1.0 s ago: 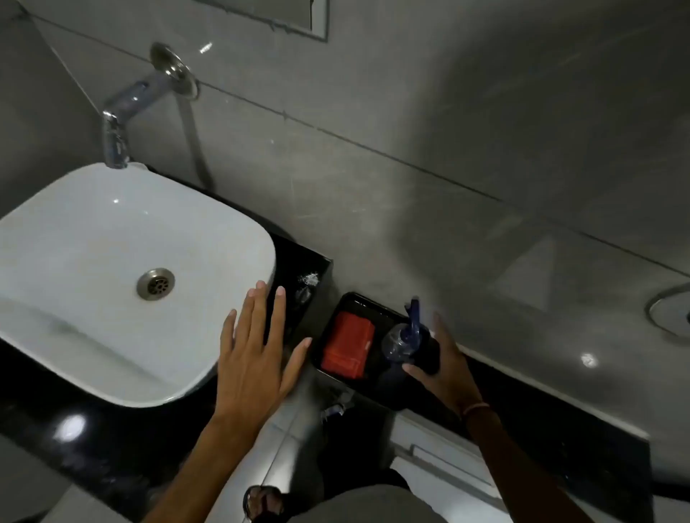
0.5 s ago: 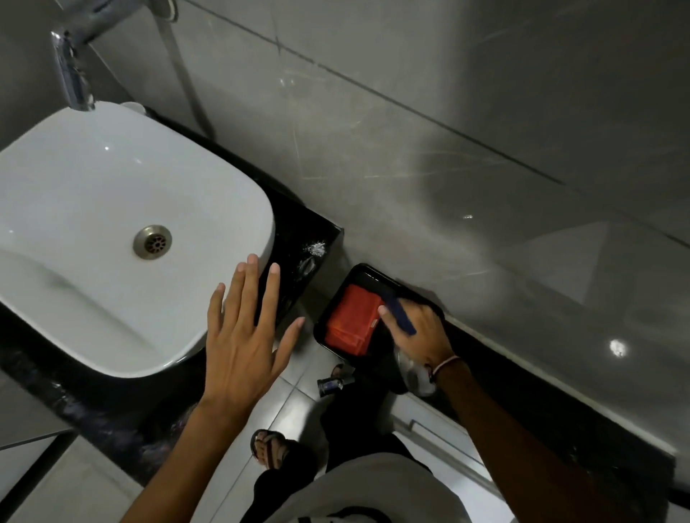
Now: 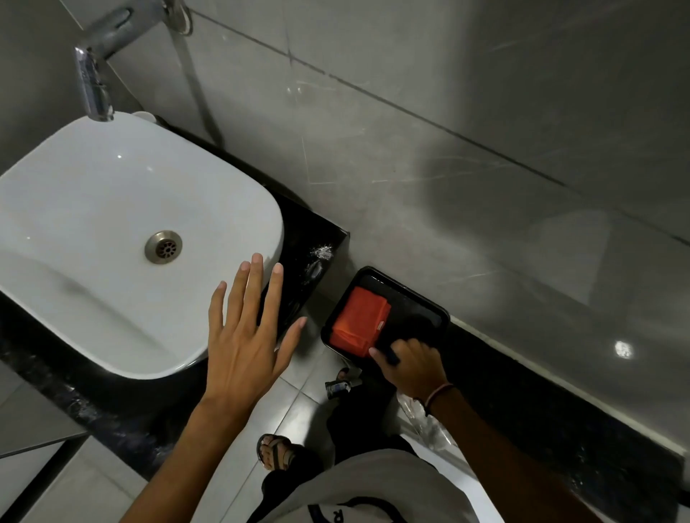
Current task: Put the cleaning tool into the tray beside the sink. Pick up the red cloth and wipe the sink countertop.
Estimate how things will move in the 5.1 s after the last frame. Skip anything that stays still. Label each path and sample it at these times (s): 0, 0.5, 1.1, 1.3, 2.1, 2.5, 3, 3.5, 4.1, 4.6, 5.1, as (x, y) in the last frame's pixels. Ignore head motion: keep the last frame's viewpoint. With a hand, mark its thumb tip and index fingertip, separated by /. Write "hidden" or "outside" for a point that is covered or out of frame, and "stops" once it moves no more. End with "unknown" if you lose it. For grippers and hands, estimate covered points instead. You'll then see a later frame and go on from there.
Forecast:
clear spray bottle with blue trigger: (418, 404) (426, 324) (435, 329) stops
folded red cloth: (360, 320) (360, 320) (358, 320) (356, 321) (309, 234) (302, 247) (286, 289) (298, 258) (177, 420) (204, 393) (148, 431)
left hand: (295, 314)/(268, 266) (284, 308)/(253, 260) (263, 307)/(235, 255) (231, 324)/(202, 272) (203, 330)/(181, 276) (196, 339)/(182, 282) (197, 341)/(187, 284) (191, 335)/(177, 277) (135, 470)/(137, 434) (243, 388)/(214, 360) (164, 435)/(155, 396)
right hand: (373, 354)/(397, 363) (413, 306)/(436, 296) (360, 315)/(380, 327) (357, 310)/(380, 323) (299, 249)/(317, 241) (309, 252)/(304, 228) (290, 297)/(286, 279) (299, 266)/(298, 243) (233, 344)/(219, 344) (147, 282)/(179, 280) (150, 295)/(185, 285)

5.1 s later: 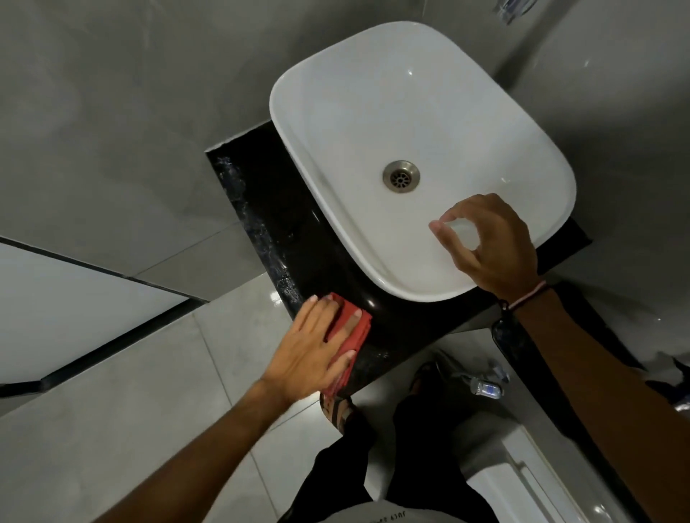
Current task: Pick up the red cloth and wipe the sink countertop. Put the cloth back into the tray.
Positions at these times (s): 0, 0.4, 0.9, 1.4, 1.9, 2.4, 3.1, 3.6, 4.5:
folded red cloth: (344, 336) (330, 320) (235, 152) (311, 275) (222, 154) (356, 333) (255, 190) (266, 262) (604, 369)
left hand: (349, 347)/(349, 308) (357, 352)/(374, 321) (256, 167)/(263, 146) (343, 298)/(352, 265) (239, 166)/(232, 141) (390, 353)/(390, 315) (272, 210)/(281, 184) (286, 262)/(250, 247) (643, 406)/(581, 301)
right hand: (435, 218)/(450, 222) (425, 232)/(440, 227) (429, 234)/(442, 229) (422, 236)/(437, 229) (428, 235)/(441, 224) (421, 238)/(434, 226) (429, 232)/(442, 222) (421, 234)/(433, 222) (609, 359)/(572, 333)

